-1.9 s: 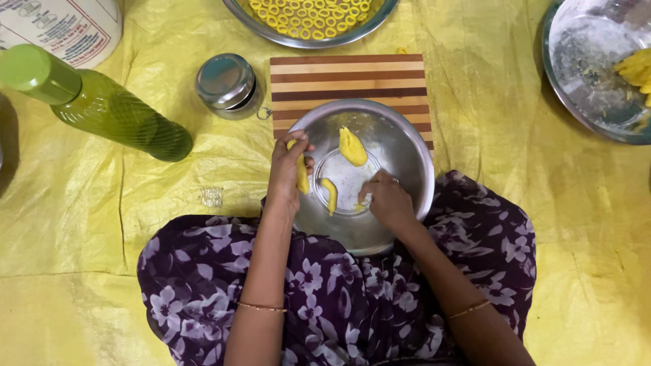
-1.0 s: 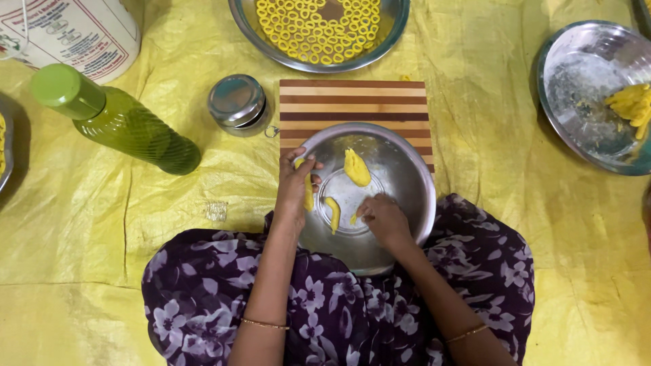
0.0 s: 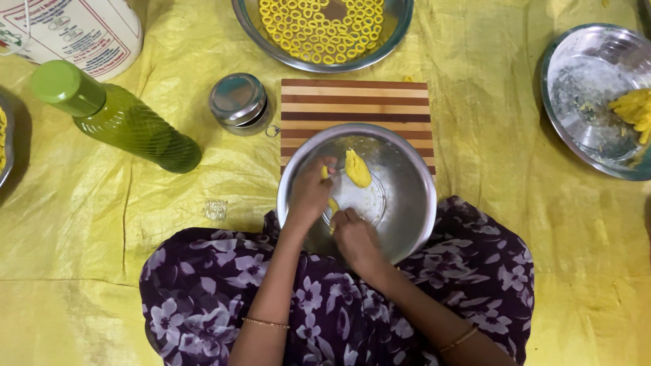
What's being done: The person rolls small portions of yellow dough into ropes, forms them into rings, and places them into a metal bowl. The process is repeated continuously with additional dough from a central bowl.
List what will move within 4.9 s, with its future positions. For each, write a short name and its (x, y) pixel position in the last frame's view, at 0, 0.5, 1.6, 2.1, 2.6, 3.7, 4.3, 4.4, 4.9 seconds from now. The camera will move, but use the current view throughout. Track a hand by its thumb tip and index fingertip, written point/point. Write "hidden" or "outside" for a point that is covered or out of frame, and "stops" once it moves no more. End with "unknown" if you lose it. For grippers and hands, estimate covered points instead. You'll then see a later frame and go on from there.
thick yellow dough rope: (324, 175) hidden (341, 195) (351, 216) stops
thin curved yellow dough rope: (334, 210) (345, 207) (354, 216) (358, 211) (355, 209) (357, 205) stops
left hand: (329, 180)/(333, 161) (327, 188)/(333, 166) (328, 196)/(333, 186) (325, 200)/(330, 193) (325, 196)/(325, 198) (362, 216)/(362, 206) (355, 210)/(350, 192) (353, 210)/(352, 191) (354, 203)/(353, 197)
right hand: (339, 234)/(337, 232) (359, 214)/(363, 201) (367, 217)/(363, 207) (371, 208)/(367, 202) (358, 209)/(361, 200) (365, 211)/(364, 200) (359, 209)/(359, 199) stops

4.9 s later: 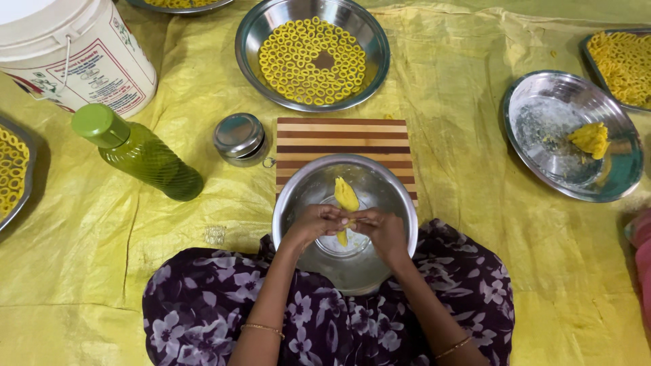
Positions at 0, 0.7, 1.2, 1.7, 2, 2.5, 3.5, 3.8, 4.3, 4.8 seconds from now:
thin curved yellow dough rope: (347, 223) (348, 220) (345, 220) (354, 213) (356, 209) (358, 211) (352, 215) stops
left hand: (346, 223)/(346, 218) (341, 218)/(343, 211) (344, 212)/(350, 213) (342, 217)/(344, 202) (340, 209)/(343, 201) (344, 213)/(352, 208) (343, 214)/(346, 201) (344, 213)/(348, 204) (344, 216)/(349, 204) (346, 209)/(351, 209)
right hand: (352, 228)/(351, 216) (349, 228)/(348, 211) (354, 220)/(353, 210) (364, 211)/(361, 205) (360, 216)/(359, 204) (361, 218)/(362, 201) (361, 219)/(360, 210) (361, 217)/(357, 211) (359, 217)/(358, 204) (355, 220)/(357, 205)

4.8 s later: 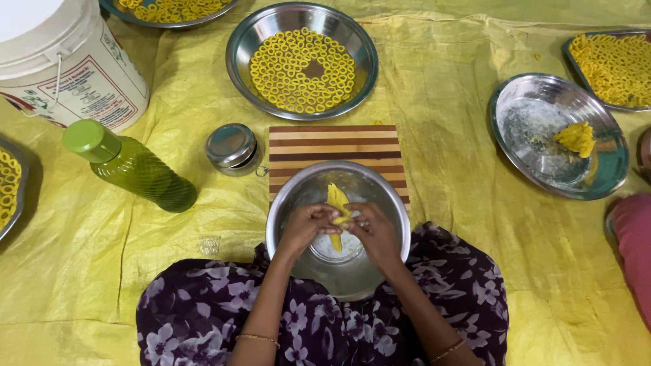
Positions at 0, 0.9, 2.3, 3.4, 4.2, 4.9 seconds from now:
thin curved yellow dough rope: (341, 219) (336, 213) (332, 214) (324, 229) (338, 212) (333, 214)
left hand: (336, 213)/(342, 213) (335, 216)/(335, 206) (339, 218)/(339, 209) (327, 200)/(334, 191) (338, 206)/(341, 202) (337, 214)/(332, 204)
right hand: (346, 224)/(347, 209) (351, 219)/(349, 211) (343, 223)/(345, 215) (327, 228)/(325, 223) (341, 216)/(342, 207) (337, 219)/(340, 210)

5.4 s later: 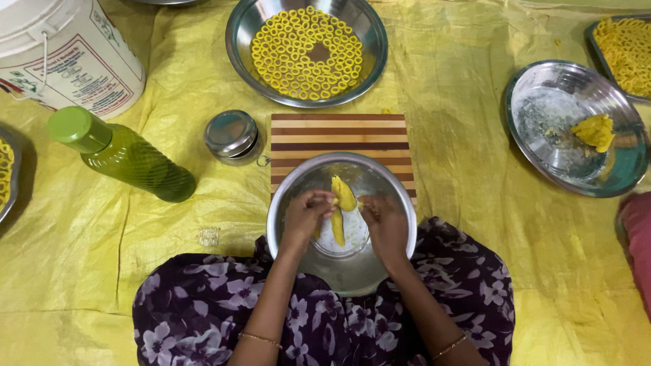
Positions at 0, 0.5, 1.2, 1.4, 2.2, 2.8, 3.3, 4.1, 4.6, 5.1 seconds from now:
small yellow dough piece: (359, 204) (349, 206) (336, 208) (333, 212) (358, 254) hidden hidden hidden hidden (348, 239)
left hand: (328, 203)/(332, 200) (325, 201)/(325, 194) (332, 209)/(327, 188) (321, 192)/(324, 187) (338, 208)/(372, 199) (332, 220)/(354, 198) (322, 212)/(365, 203) (312, 211)/(356, 193) (333, 216)/(359, 194) (321, 212)/(363, 208)
right hand: (360, 210)/(361, 200) (341, 225)/(340, 221) (340, 214)/(339, 207) (336, 217)/(335, 211) (342, 203)/(362, 172) (353, 206)/(368, 181) (347, 194)/(363, 160) (346, 211)/(355, 179) (333, 206)/(363, 188) (354, 195)/(370, 169)

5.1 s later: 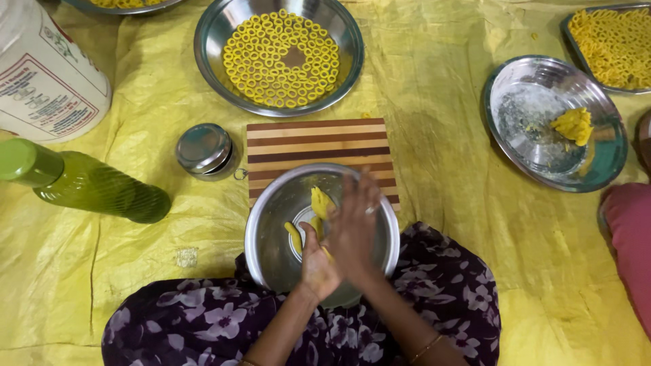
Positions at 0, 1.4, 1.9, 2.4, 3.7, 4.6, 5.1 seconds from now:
small yellow dough piece: (328, 253) hidden hidden (322, 248) (338, 258) (343, 251) (344, 251)
left hand: (300, 226)/(344, 218) (303, 223)/(332, 202) (306, 227)/(341, 201) (293, 234)/(321, 193) (325, 255)/(327, 254) (337, 253)/(337, 247) (337, 257)/(340, 248)
right hand: (331, 208)/(348, 179) (324, 211)/(341, 187) (314, 213)/(345, 189) (362, 232)/(348, 225) (350, 263)/(347, 251) (350, 252)/(350, 245) (353, 251)/(352, 243)

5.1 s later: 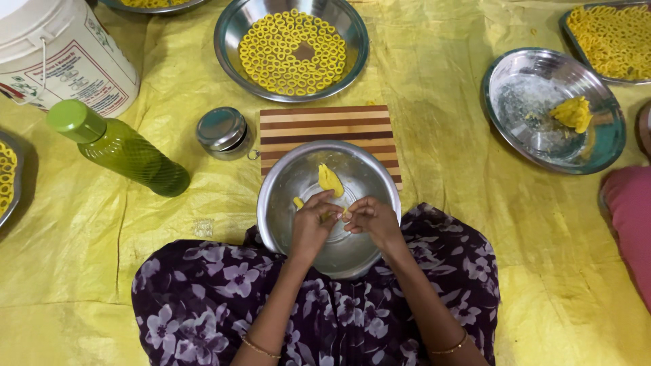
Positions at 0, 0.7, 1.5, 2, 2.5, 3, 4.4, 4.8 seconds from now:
small yellow dough piece: (345, 213) (346, 214) (319, 197) (320, 192) (317, 191) (318, 189) (326, 201) (336, 207)
left hand: (338, 217)/(341, 209) (340, 218)/(340, 213) (314, 193)/(316, 200) (311, 189)/(320, 194) (314, 196)/(319, 189) (311, 192)/(314, 194) (322, 201)/(325, 196) (333, 212)/(331, 207)
right hand: (353, 215)/(353, 209) (351, 215)/(352, 209) (333, 234)/(324, 229) (329, 232)/(324, 227) (329, 234)/(324, 228) (328, 233)/(323, 229) (329, 224)/(323, 215) (337, 217)/(332, 205)

